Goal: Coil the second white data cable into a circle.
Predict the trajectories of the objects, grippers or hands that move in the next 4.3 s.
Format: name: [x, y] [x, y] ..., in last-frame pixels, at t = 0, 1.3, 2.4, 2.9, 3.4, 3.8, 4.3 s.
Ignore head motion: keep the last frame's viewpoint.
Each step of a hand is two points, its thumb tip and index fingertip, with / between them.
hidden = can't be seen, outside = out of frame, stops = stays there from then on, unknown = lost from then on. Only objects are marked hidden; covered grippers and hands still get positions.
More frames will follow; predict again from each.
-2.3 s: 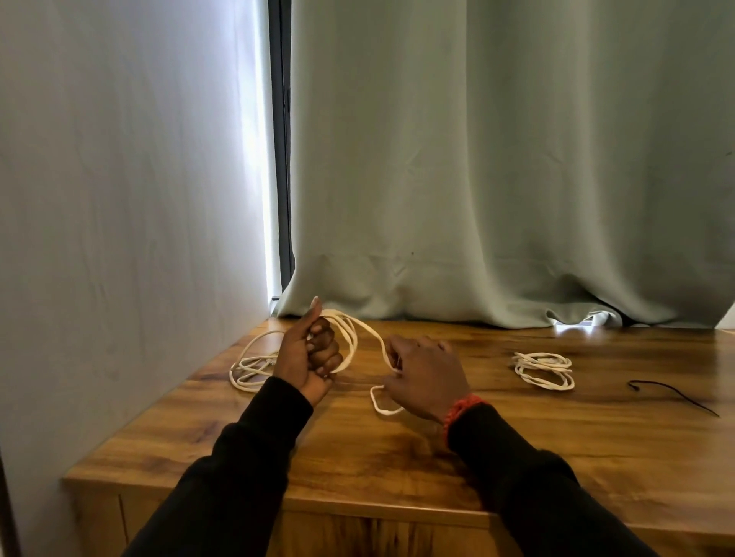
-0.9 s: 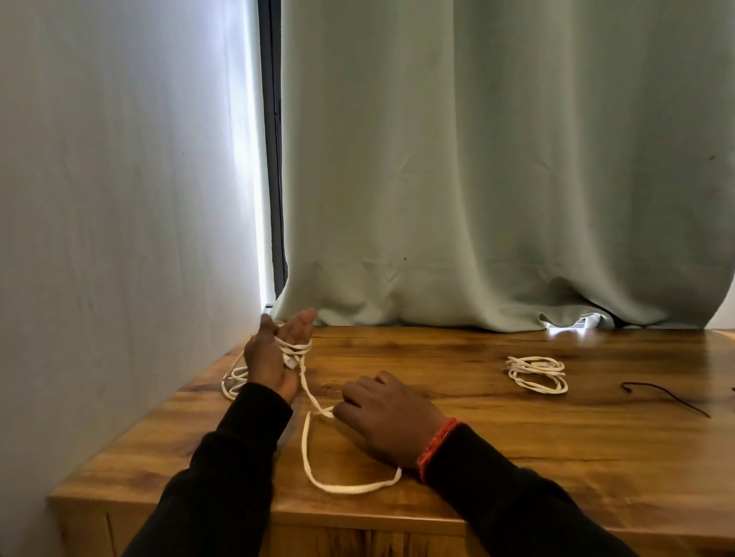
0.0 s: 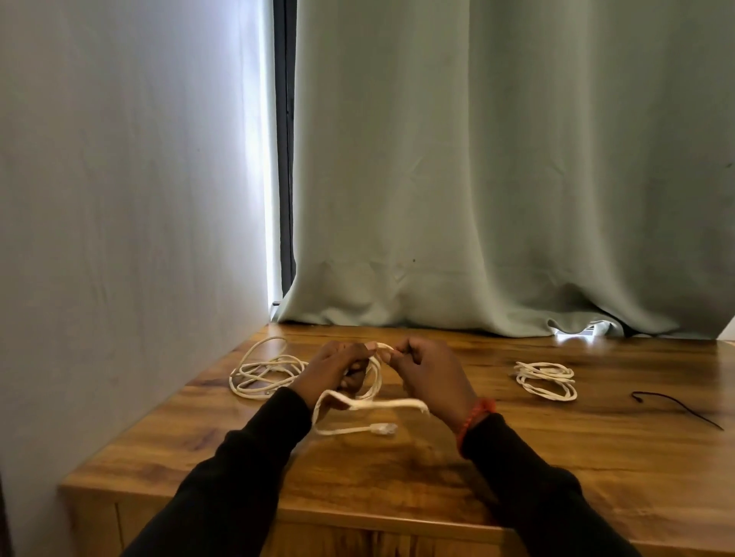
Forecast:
white data cable: [370, 381] [350, 346] [391, 381] [346, 337] [322, 342] [375, 340] [380, 377]
left hand: [371, 343]/[353, 367] [327, 311]/[326, 336] [402, 341]/[381, 374] [312, 306]/[317, 337] [281, 312]/[298, 334] [364, 314]/[368, 357] [369, 314]/[383, 364]
right hand: [383, 352]/[389, 365] [376, 399]/[376, 397] [447, 321]/[436, 302] [413, 392]/[398, 370] [357, 428]/[361, 420] [358, 381]/[358, 397] [378, 338]/[375, 324]

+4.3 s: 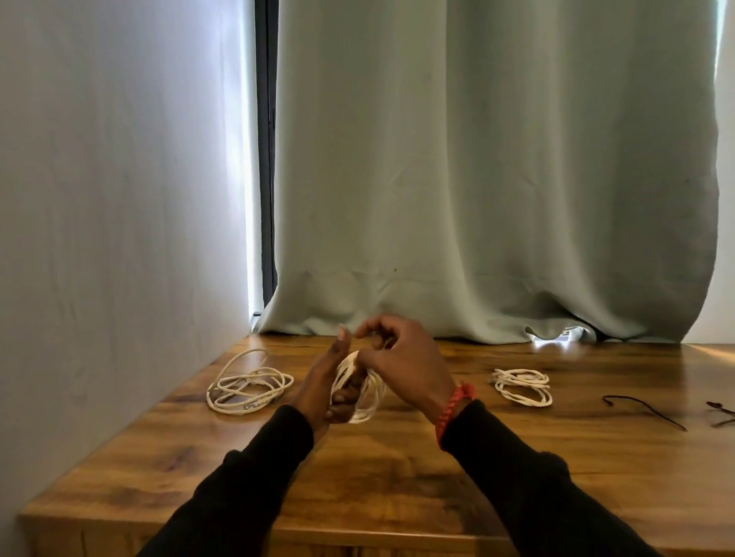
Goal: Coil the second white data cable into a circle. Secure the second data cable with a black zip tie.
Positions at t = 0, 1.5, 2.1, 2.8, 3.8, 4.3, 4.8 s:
white data cable: [359, 388] [356, 373] [376, 368] [374, 366] [452, 364] [460, 369] [434, 371]
black zip tie: [645, 404] [645, 404] [645, 404] [645, 404] [645, 404] [621, 384] [601, 368]
left hand: [348, 326]/[363, 375] [360, 326]/[356, 356] [373, 319]/[368, 354] [365, 320]/[361, 347] [441, 326]/[444, 346] [444, 333]/[444, 351] [422, 334]/[421, 351]
right hand: [357, 349]/[355, 336] [360, 347]/[356, 338] [384, 346]/[381, 362] [380, 343]/[369, 347] [456, 343]/[450, 350] [617, 375]/[620, 367] [609, 366]/[606, 363]

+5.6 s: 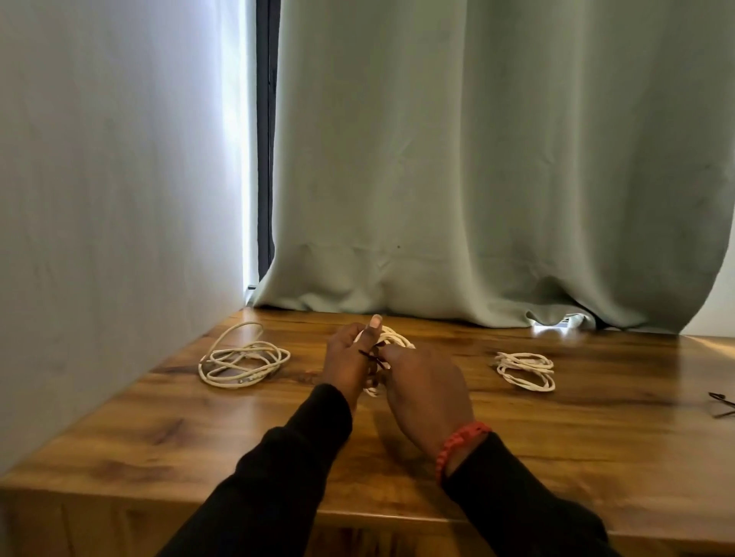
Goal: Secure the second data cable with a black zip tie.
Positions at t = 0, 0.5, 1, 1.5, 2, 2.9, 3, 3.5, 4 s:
white data cable: [392, 345] [384, 344] [393, 346] [392, 349] [394, 355] [409, 379] [411, 379] [413, 379] [396, 356]
black zip tie: [376, 356] [373, 363] [395, 387] hidden hidden [418, 343] [419, 349] [416, 354] [397, 340]
left hand: [378, 317]/[378, 343] [356, 313]/[371, 335] [373, 311]/[388, 335] [377, 318]/[381, 321] [391, 323]/[396, 334] [406, 333]/[398, 345] [409, 333]/[399, 346] [406, 331]/[398, 345] [390, 326]/[391, 343]
right hand: [379, 358]/[371, 351] [380, 364]/[387, 374] [391, 353]/[387, 364] [402, 346]/[414, 343] [415, 356]/[404, 354] [416, 311]/[407, 308] [409, 325]/[404, 325] [394, 339]/[391, 352] [394, 362]/[393, 351]

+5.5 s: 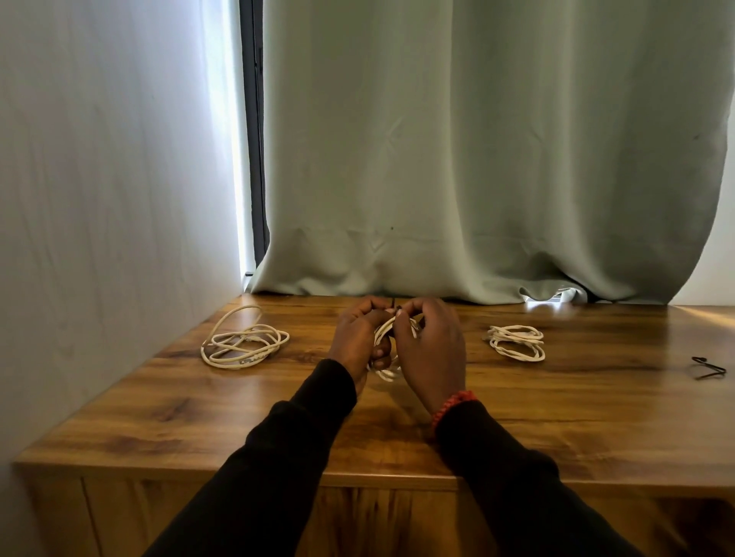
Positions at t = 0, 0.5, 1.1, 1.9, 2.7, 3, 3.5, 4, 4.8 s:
white data cable: [389, 345] [395, 346] [396, 348] [396, 347] [387, 356] [390, 358] [396, 358] [409, 345] [401, 346]
black zip tie: [393, 308] [403, 311] [404, 310] [403, 309] [395, 332] [399, 331] [408, 334] [401, 320] [394, 320]
left hand: [390, 314]/[397, 315] [397, 309]/[407, 314] [394, 305]/[405, 312] [395, 305]/[405, 313] [391, 316]/[401, 324] [395, 317]/[406, 320] [405, 318]/[389, 313] [396, 298]/[387, 294] [387, 300]/[376, 301]
right hand: [401, 310]/[401, 314] [412, 305]/[409, 310] [410, 307]/[410, 310] [408, 307]/[408, 309] [402, 320]/[392, 321] [409, 321]/[399, 323] [410, 308]/[409, 313] [393, 355]/[375, 345] [399, 318]/[389, 311]

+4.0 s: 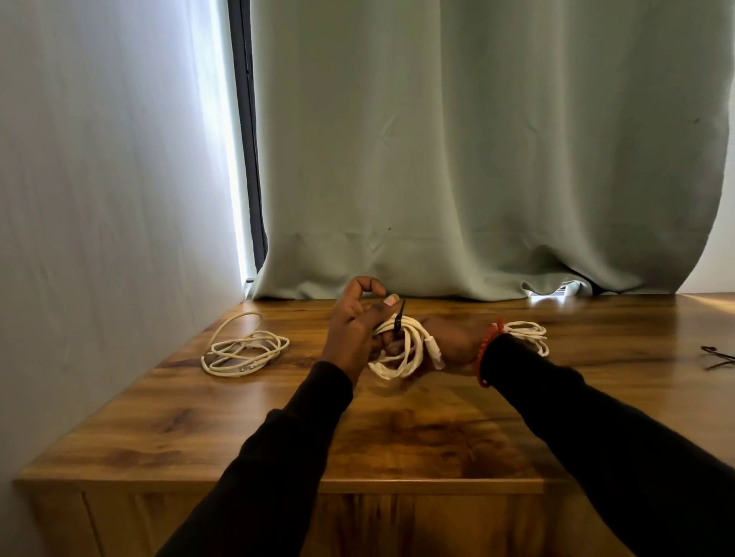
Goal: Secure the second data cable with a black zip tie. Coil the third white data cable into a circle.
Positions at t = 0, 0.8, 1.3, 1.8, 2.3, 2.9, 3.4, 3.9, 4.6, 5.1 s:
white data cable: [401, 348] [389, 351] [390, 350] [395, 341] [423, 321] [424, 323] [415, 318] stops
black zip tie: [399, 322] [390, 322] [390, 325] [389, 322] [427, 316] hidden hidden hidden hidden hidden
white data cable: [243, 350] [243, 350] [243, 350] [243, 350] [243, 350] [243, 350] [243, 350] [246, 350] [307, 328] [325, 335]
left hand: [392, 299]/[382, 296] [383, 302]/[372, 303] [382, 306]/[384, 312] [380, 307]/[391, 321] [414, 333]/[407, 313] [419, 328]/[406, 318] [388, 319]/[385, 289] [222, 327]/[212, 339] [222, 291]/[240, 302] [279, 303]/[294, 307]
right hand: [392, 357]/[373, 348] [396, 319]/[386, 313] [404, 327]/[391, 324] [400, 327]/[396, 323] [431, 311]/[433, 308] [433, 324]/[440, 330] [425, 306]/[437, 291] [296, 352]/[288, 329] [339, 328]/[345, 334] [367, 333]/[355, 307]

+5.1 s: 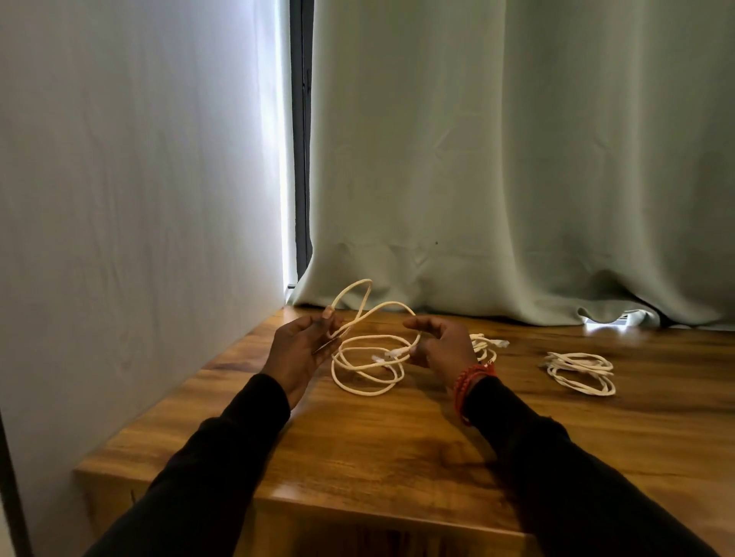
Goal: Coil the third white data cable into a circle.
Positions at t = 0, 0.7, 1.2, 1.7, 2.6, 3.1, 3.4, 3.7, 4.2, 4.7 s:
white data cable: [370, 350] [390, 363] [402, 394] [399, 386] [393, 395] [361, 385] [358, 409] [394, 421] [394, 369] [394, 373]
left hand: [327, 315]/[340, 320] [358, 336]/[368, 343] [381, 319]/[377, 264] [346, 307]/[358, 302] [302, 277]/[303, 299] [281, 269]/[303, 280] [328, 294]/[346, 305] [365, 300]/[377, 342] [339, 308]/[321, 337] [283, 302]/[276, 330]
right hand: [413, 352]/[403, 324] [420, 310]/[418, 288] [382, 304]/[378, 296] [390, 308]/[387, 314] [372, 343]/[372, 349] [353, 368]/[355, 362] [345, 371]/[347, 373] [364, 329]/[367, 321] [395, 337]/[403, 332] [397, 356]/[390, 339]

